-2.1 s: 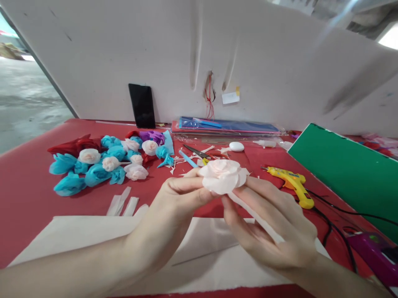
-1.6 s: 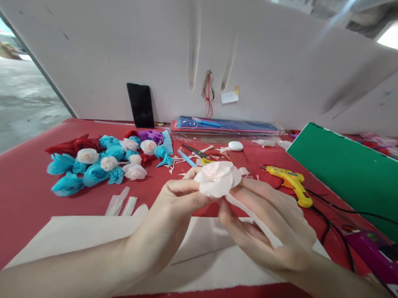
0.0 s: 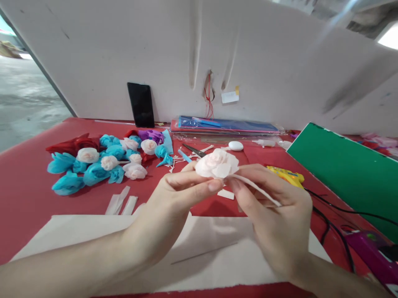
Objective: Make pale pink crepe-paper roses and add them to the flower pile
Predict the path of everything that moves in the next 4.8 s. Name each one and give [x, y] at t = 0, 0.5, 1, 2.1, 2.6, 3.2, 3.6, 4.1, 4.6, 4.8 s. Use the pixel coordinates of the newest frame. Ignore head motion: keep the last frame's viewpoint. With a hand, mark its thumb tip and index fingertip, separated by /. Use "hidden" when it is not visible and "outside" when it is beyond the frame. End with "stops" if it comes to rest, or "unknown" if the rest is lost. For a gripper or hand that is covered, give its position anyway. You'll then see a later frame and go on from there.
pale pink crepe-paper rose: [218, 165] [219, 165] [218, 169] [216, 165] [210, 148] [225, 160] [228, 161] stops
left hand: [225, 177]/[232, 192] [226, 179]/[229, 201] [221, 183]/[216, 198] [219, 175]/[223, 179] [215, 160]/[217, 170] [224, 172]/[223, 188] [224, 177]/[226, 188] [217, 178]/[222, 199] [226, 177]/[233, 170] [223, 176]/[222, 177]
right hand: [233, 185]/[226, 187] [230, 192]/[226, 195] [228, 188]/[226, 191] [220, 177]/[219, 181] [221, 181]/[215, 168] [220, 180]/[229, 171] [220, 178]/[229, 183] [221, 179]/[232, 180] [220, 174]/[221, 184] [219, 172]/[222, 185]

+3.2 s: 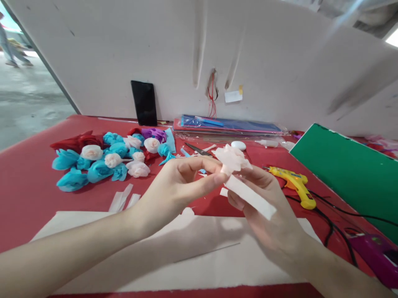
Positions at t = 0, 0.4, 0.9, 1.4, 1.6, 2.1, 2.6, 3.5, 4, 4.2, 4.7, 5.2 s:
pale pink crepe-paper rose: [231, 160] [234, 161] [235, 161] [235, 160] [236, 160] [237, 165] [240, 171] [247, 188] [256, 197] [249, 186] [233, 188] [235, 200]
left hand: [230, 172]/[228, 188] [229, 177]/[231, 188] [222, 177]/[229, 199] [231, 177]/[238, 170] [228, 176]/[227, 176] [228, 172]/[225, 171] [228, 173]/[229, 178] [239, 192]/[237, 198] [242, 196]/[239, 196] [233, 191]/[235, 193] [212, 183]/[223, 203] [212, 202]/[218, 218]
right hand: [226, 180]/[236, 171] [226, 178]/[235, 183] [227, 179]/[238, 180] [226, 174]/[227, 184] [224, 172]/[227, 185] [227, 172]/[232, 187] [222, 182]/[229, 181] [220, 198]/[237, 203] [227, 205]/[236, 196] [240, 176]/[233, 155] [235, 181]/[223, 178] [231, 193]/[228, 203]

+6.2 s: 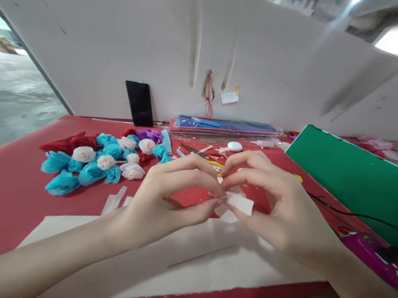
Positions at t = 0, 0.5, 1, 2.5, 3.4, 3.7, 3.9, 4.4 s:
pale pink crepe-paper rose: [229, 208] [228, 199] [230, 195] [224, 253] [224, 237] [222, 232] [223, 230] [229, 211]
left hand: [221, 199]/[226, 206] [224, 186]/[222, 184] [221, 184]/[217, 190] [219, 230]/[230, 268] [219, 215]/[224, 232] [223, 214]/[219, 205] [226, 214]/[218, 212] [221, 178]/[226, 190]
right hand: [226, 196]/[219, 197] [233, 189]/[224, 198] [229, 191]/[225, 199] [212, 236]/[219, 235] [219, 219]/[226, 225] [219, 217]/[219, 219] [221, 218]/[223, 220] [223, 203]/[222, 204]

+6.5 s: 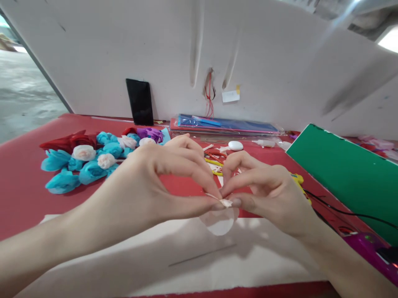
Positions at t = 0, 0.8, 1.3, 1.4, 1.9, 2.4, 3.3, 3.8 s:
pale pink crepe-paper rose: [220, 217] [219, 196] [219, 199] [220, 203] [220, 201] [222, 196] [221, 207] [222, 213]
left hand: [222, 201]/[222, 213] [211, 180]/[217, 189] [212, 183]/[213, 196] [218, 188]/[219, 202] [212, 183]/[214, 202] [209, 166]/[225, 192] [227, 190]/[223, 200] [226, 193]/[228, 213]
right hand: [217, 202]/[220, 207] [226, 180]/[223, 185] [224, 185]/[221, 191] [223, 191]/[223, 197] [228, 191]/[224, 193] [227, 185]/[231, 187] [223, 190]/[228, 197] [221, 189]/[238, 201]

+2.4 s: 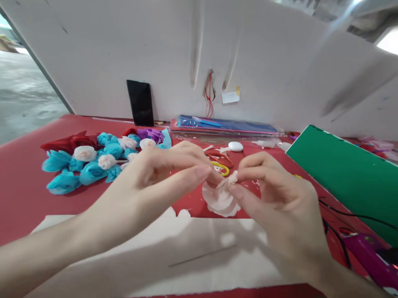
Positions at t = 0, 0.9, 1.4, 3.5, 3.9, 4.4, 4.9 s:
pale pink crepe-paper rose: [222, 196] [221, 207] [222, 213] [232, 261] [229, 262] [226, 240] [225, 227]
left hand: [209, 167]/[225, 193] [227, 190]/[223, 200] [226, 194]/[228, 213] [231, 246]/[224, 245] [231, 256]/[230, 255] [236, 222]/[227, 232] [233, 211]/[235, 224]
right hand: [227, 186]/[231, 188] [223, 190]/[228, 198] [221, 190]/[238, 202] [223, 231]/[242, 241] [226, 250]/[237, 245] [225, 215]/[235, 219] [225, 208]/[229, 210]

